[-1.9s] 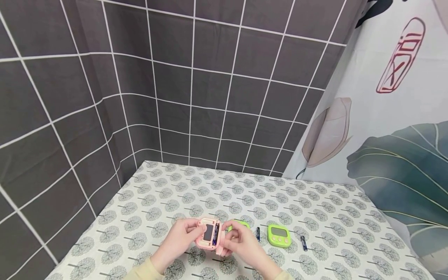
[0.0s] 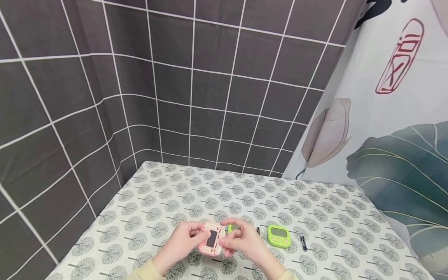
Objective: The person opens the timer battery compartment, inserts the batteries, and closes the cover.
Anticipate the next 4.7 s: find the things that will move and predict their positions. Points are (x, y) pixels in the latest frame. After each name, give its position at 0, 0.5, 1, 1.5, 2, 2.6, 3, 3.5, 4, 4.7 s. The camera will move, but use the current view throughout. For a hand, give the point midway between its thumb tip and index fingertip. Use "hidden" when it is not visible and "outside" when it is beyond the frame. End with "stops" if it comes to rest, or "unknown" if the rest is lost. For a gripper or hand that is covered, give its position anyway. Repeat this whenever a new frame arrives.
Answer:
left hand: (213, 235) (214, 238) (216, 239) (216, 238) (216, 233) (217, 228) (216, 226) (218, 228) (218, 229) (221, 231)
right hand: (222, 235) (222, 245) (222, 246) (223, 245) (224, 240) (226, 234) (226, 242) (226, 244) stops

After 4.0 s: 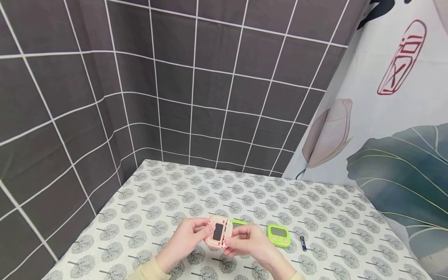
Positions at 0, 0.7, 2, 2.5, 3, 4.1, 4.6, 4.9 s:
left hand: (219, 228) (221, 230) (219, 230) (217, 225) (219, 227) (222, 240) stops
right hand: (227, 244) (228, 246) (228, 239) (231, 233) (229, 240) (224, 251) (225, 242) (225, 237)

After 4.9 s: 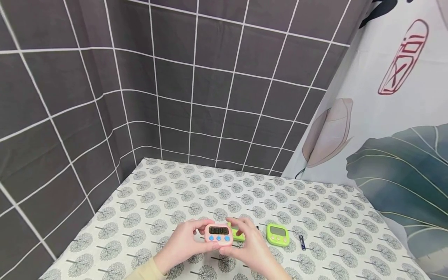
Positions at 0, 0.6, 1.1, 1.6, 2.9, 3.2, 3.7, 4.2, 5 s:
pink digital timer: (219, 234) (217, 232) (216, 225) (210, 220) (205, 223) (205, 222) (205, 222) (204, 222) (210, 221)
left hand: (220, 236) (217, 232) (214, 226) (207, 221) (205, 227) (204, 227) (199, 224) (203, 219) (220, 229)
right hand: (224, 236) (225, 236) (223, 228) (217, 225) (213, 226) (213, 226) (218, 225) (230, 226) (242, 229)

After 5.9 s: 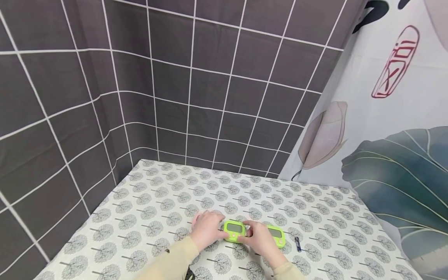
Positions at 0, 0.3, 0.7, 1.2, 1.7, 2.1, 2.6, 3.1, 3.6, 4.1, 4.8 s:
left hand: (230, 230) (233, 232) (233, 235) (232, 236) (233, 230) (235, 225) (237, 225) (238, 221) (234, 226) (235, 228) (231, 226)
right hand: (242, 233) (242, 232) (241, 233) (241, 233) (243, 225) (244, 223) (244, 222) (244, 223) (241, 226) (240, 229) (233, 235)

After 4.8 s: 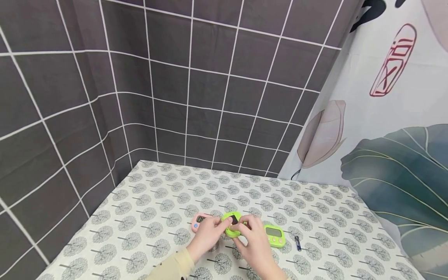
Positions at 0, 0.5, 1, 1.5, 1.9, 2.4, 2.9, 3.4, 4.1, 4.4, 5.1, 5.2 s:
green digital timer: (232, 223) (232, 224) (233, 225) (235, 230) (235, 232) (234, 233) (234, 233) (233, 231) (231, 231) stops
green battery cover: hidden hidden hidden (243, 228) (244, 231) (243, 233) (244, 233) (242, 233) (244, 232) (245, 234) (243, 255) (241, 260)
right hand: (233, 235) (232, 236) (234, 231) (240, 222) (239, 235) (241, 236) (242, 236) (240, 232) (245, 226) (246, 229) (243, 247) (242, 253)

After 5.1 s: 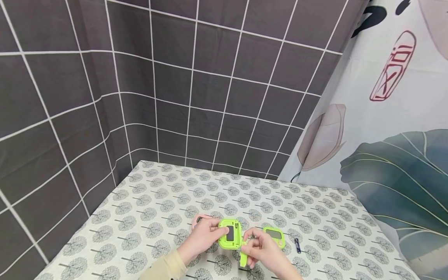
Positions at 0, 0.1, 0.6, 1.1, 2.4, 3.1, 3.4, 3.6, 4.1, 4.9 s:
green battery cover: (244, 256) (242, 261) (243, 270) stops
dark blue AAA battery: hidden (253, 234) (253, 234) (253, 234) (253, 236) (253, 238) (253, 235) (250, 232) (245, 231) (237, 239)
right hand: (244, 248) (242, 254) (244, 270) (247, 271) (256, 240) (254, 243) (254, 239) (253, 236) (247, 235) (237, 244)

